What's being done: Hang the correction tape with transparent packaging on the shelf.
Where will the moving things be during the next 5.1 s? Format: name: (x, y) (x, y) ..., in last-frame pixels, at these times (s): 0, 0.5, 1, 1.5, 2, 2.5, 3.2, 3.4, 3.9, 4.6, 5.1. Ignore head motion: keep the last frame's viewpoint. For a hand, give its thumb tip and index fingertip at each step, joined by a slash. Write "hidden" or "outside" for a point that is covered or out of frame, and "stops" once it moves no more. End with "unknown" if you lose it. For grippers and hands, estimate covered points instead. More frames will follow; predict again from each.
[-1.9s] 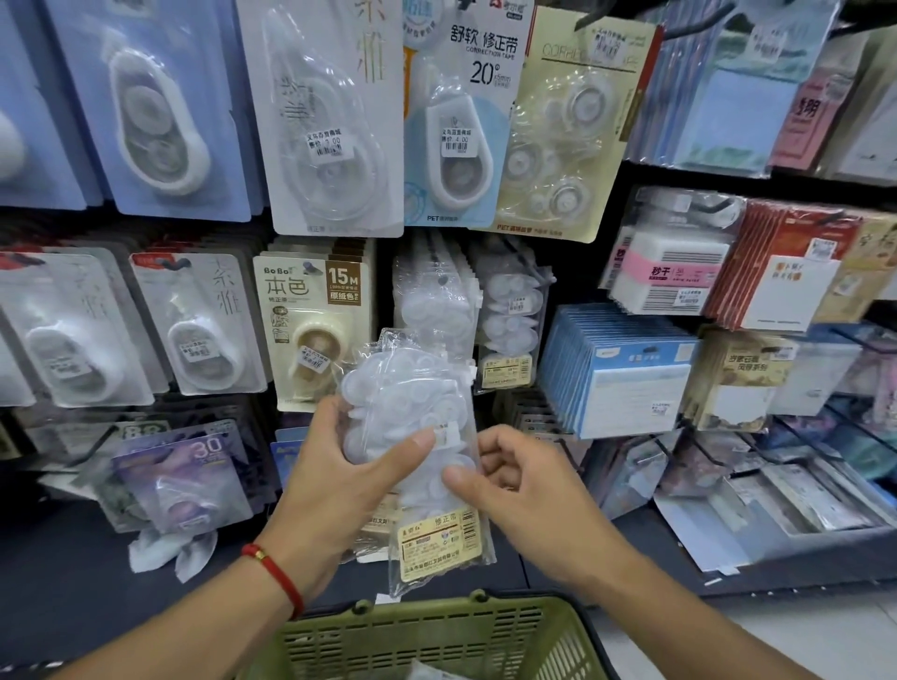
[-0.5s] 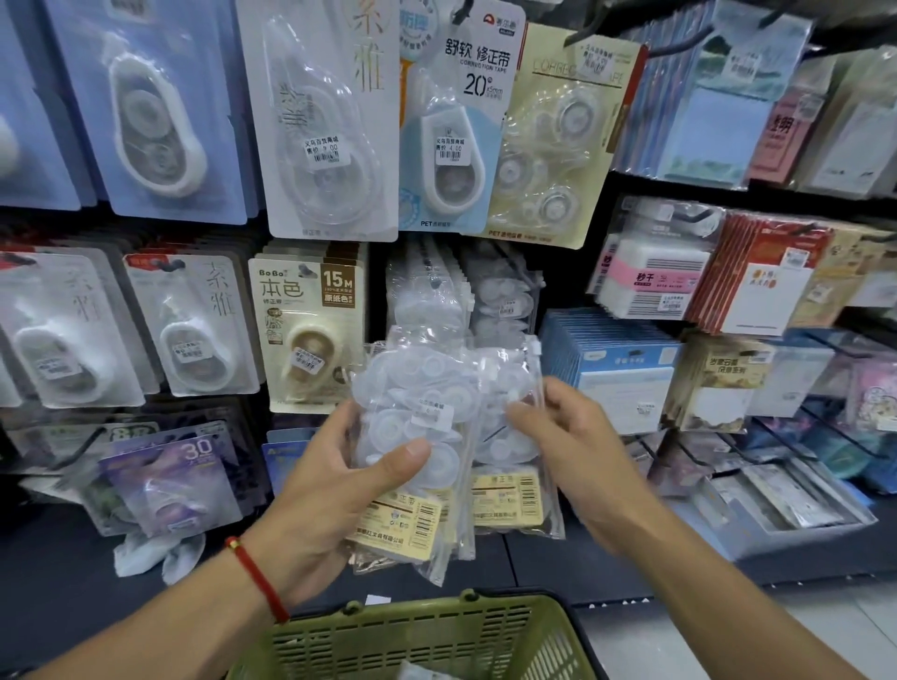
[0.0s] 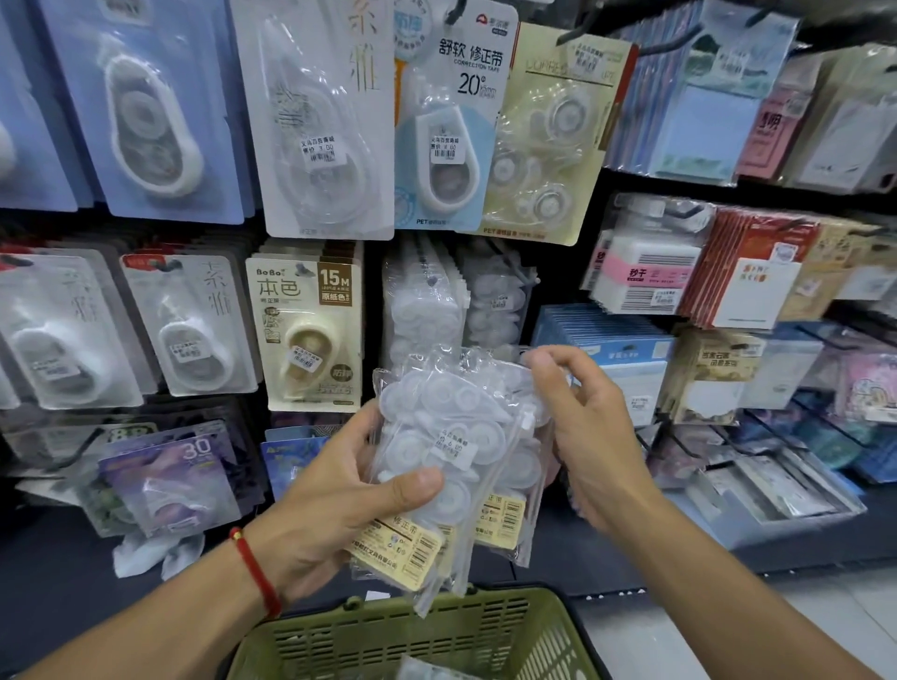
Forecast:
clear correction tape pack with yellow label: (516, 463) (544, 368) (511, 356) (505, 336) hidden hidden hidden hidden hidden hidden hidden
clear correction tape pack with yellow label: (432, 474) (395, 450) (386, 444) (403, 442) (536, 370) (523, 368) hidden hidden hidden hidden hidden
clear correction tape pack with yellow label: hidden hidden hidden hidden (394, 453) (391, 453) (529, 375) (538, 370) (536, 365) (507, 329) hidden
clear correction tape pack with yellow label: hidden hidden hidden hidden hidden hidden (382, 451) (386, 451) (385, 454) (426, 451) (540, 368)
left hand: (449, 491)/(436, 402) (406, 464)/(388, 387) (401, 454)/(375, 382) (422, 451)/(394, 381) (391, 422)/(390, 386) (387, 418)/(383, 383) (395, 431)/(384, 384) (399, 432)/(387, 388) (394, 438)/(387, 389) (426, 451)/(412, 399) (493, 485)/(486, 396)
right hand: (534, 348)/(521, 364) (557, 267)/(548, 298) (547, 287)/(544, 309) (442, 428)/(452, 438) (569, 332)/(558, 350) (562, 356)/(565, 344) (549, 354)/(548, 375) (562, 343)/(554, 359) (566, 348)/(549, 361) (451, 427)/(446, 439) (569, 340)/(541, 364)

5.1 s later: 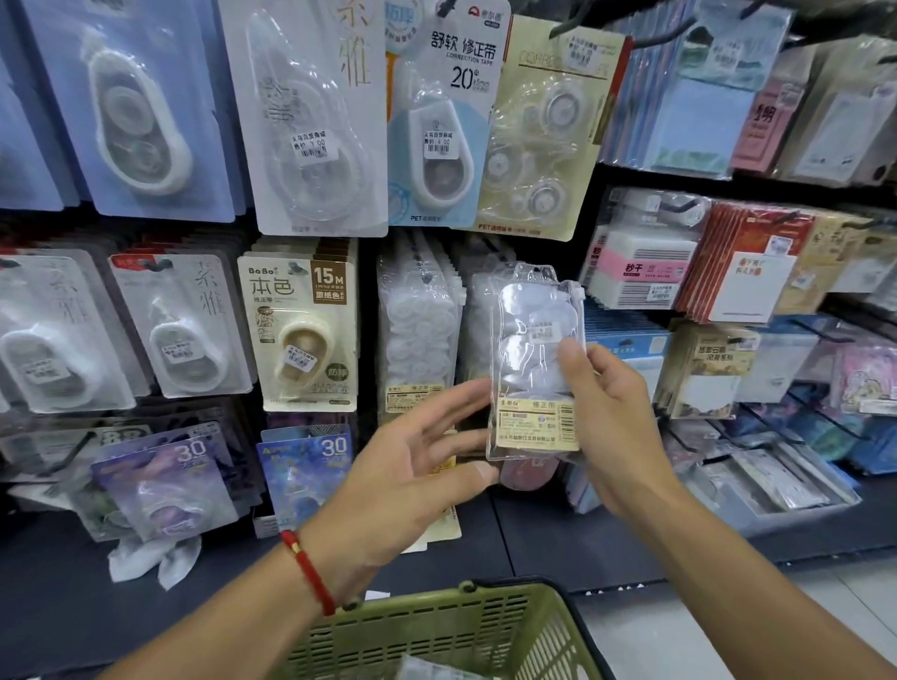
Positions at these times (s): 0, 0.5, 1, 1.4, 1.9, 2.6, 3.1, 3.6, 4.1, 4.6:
clear correction tape pack with yellow label: (537, 365) (512, 349) (493, 301) (490, 296) (477, 309) hidden hidden hidden hidden hidden
left hand: (491, 484)/(483, 394) (451, 455)/(474, 393) (401, 450)/(436, 369) (385, 466)/(422, 416) outside outside outside outside outside outside
right hand: (566, 336)/(539, 360) (552, 383)/(563, 357) (487, 377)/(481, 311) (486, 386)/(479, 342) outside/(476, 677) outside outside outside outside outside

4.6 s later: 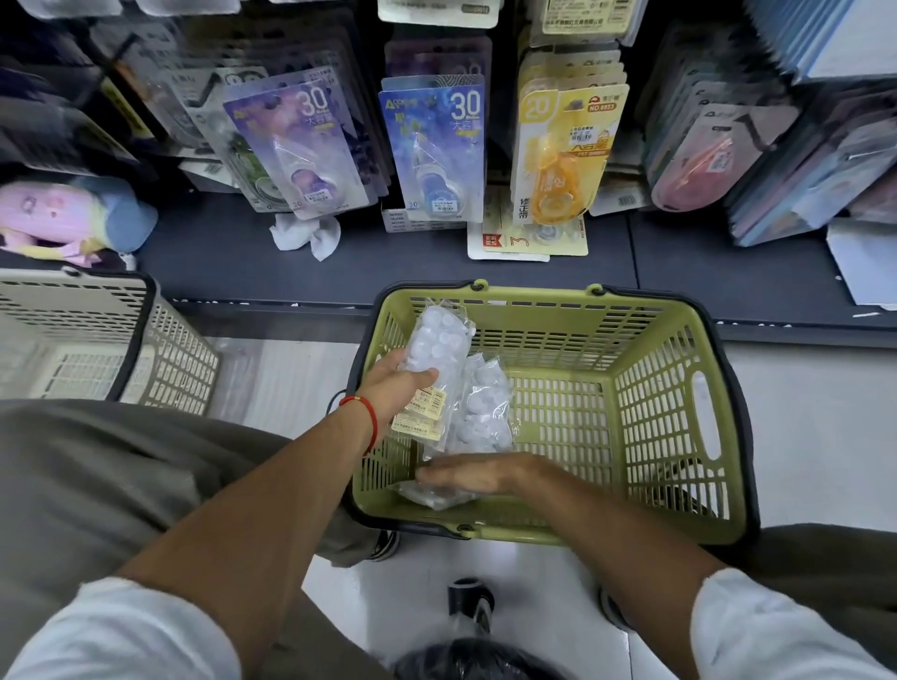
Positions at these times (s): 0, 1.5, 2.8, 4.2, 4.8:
clear correction tape pack with yellow label: hidden (510, 427) (758, 64) outside hidden
clear correction tape pack with yellow label: (432, 372) (426, 344) (614, 58) outside outside
left hand: (435, 371)/(421, 350) (448, 362)/(427, 332) (647, 67)/(632, 30) outside outside
right hand: (408, 474)/(415, 469) (515, 371)/(516, 410) (763, 8)/(734, 1) outside outside

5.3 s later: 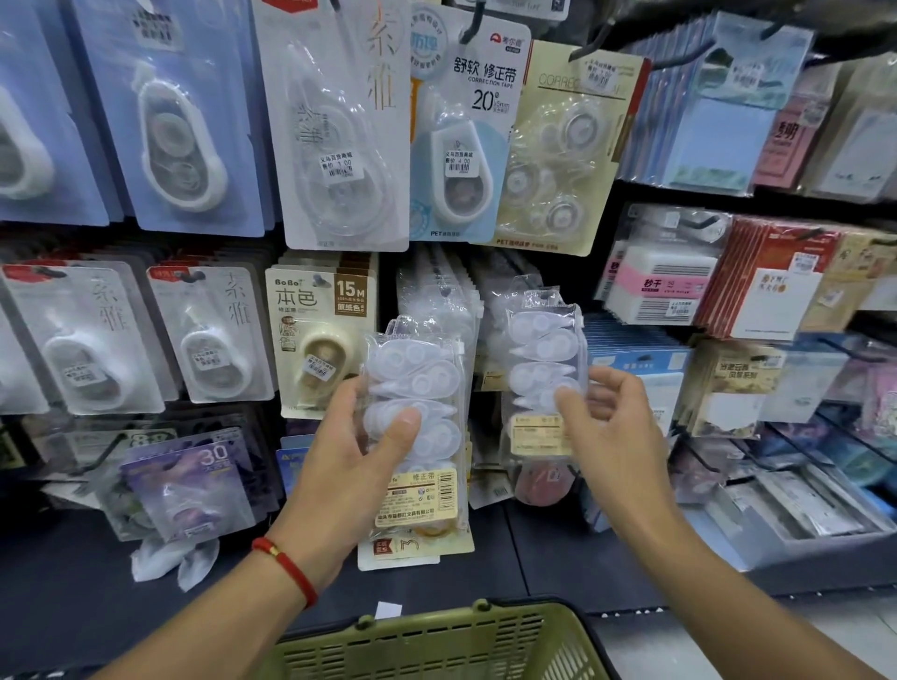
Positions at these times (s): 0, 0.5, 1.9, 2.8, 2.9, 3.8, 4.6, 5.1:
clear correction tape pack with yellow label: (544, 379) (529, 322) hidden hidden hidden hidden hidden hidden
clear correction tape pack with yellow label: (415, 428) (490, 417) hidden hidden hidden hidden hidden hidden
clear correction tape pack with yellow label: hidden (411, 426) (523, 393) (514, 341) stops
left hand: (422, 410)/(402, 371) (439, 429)/(414, 388) (474, 496)/(467, 411) (435, 462)/(466, 397) (423, 450)/(451, 378) outside/(344, 633) outside outside
right hand: (559, 388)/(581, 374) (506, 408)/(509, 401) (548, 384)/(546, 386) (553, 412)/(563, 370) (525, 430)/(518, 376) (451, 569)/(447, 570) outside outside

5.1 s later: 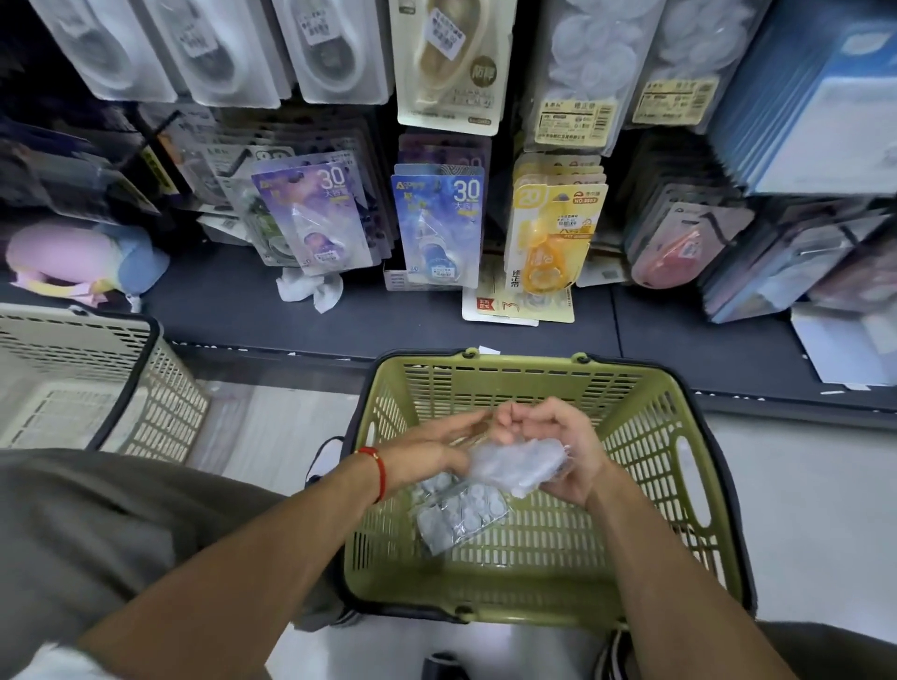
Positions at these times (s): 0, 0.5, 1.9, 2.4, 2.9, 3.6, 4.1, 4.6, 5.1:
clear correction tape pack with yellow label: hidden hidden hidden hidden (444, 472) (425, 462) (513, 452) (642, 276) (833, 35)
clear correction tape pack with yellow label: hidden hidden (459, 453) (490, 472) (475, 328) (370, 355) (416, 345) (558, 260) outside
clear correction tape pack with yellow label: (513, 463) (445, 434) (424, 418) (421, 407) hidden hidden hidden hidden hidden
left hand: (471, 474)/(503, 407) (425, 446)/(427, 446) (415, 443)/(420, 413) (410, 423)/(402, 399) (441, 371)/(469, 377) (376, 386)/(352, 369) (424, 387)/(402, 358) (588, 293)/(526, 252) (643, 72)/outside
right hand: (515, 415)/(501, 424) (486, 488)/(495, 470) (472, 468)/(492, 438) (504, 464)/(500, 447) (494, 394)/(480, 362) (451, 460)/(431, 421) (513, 457)/(499, 435) (647, 247)/(652, 193) (843, 3)/outside

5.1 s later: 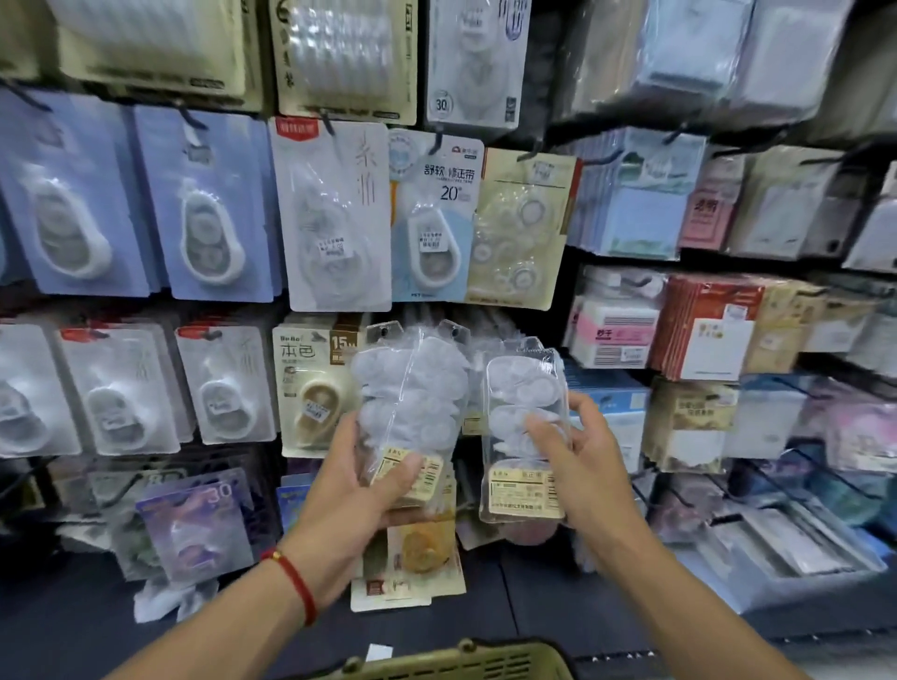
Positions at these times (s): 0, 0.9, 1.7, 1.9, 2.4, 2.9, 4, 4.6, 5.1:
clear correction tape pack with yellow label: (524, 432) (493, 392) hidden hidden hidden hidden hidden hidden hidden
clear correction tape pack with yellow label: (418, 414) (400, 416) (510, 421) (509, 418) (492, 385) hidden hidden hidden hidden
clear correction tape pack with yellow label: hidden hidden (397, 433) (397, 436) (415, 453) (518, 423) (501, 406) hidden hidden
clear correction tape pack with yellow label: hidden hidden hidden hidden hidden (406, 451) (402, 451) (507, 430) (518, 420)
left hand: (426, 460)/(395, 396) (402, 466)/(386, 421) (396, 459)/(381, 418) (395, 460)/(387, 425) (412, 467)/(408, 439) (405, 470)/(407, 442) (397, 465)/(405, 440) (477, 526)/(470, 435) (488, 513)/(487, 429)
right hand: (526, 413)/(536, 398) (515, 412)/(523, 393) (525, 414)/(521, 418) (528, 404)/(524, 402) (447, 451)/(446, 455) (533, 407)/(525, 417) (531, 424)/(536, 403) (529, 403)/(514, 428) (533, 393)/(519, 423)

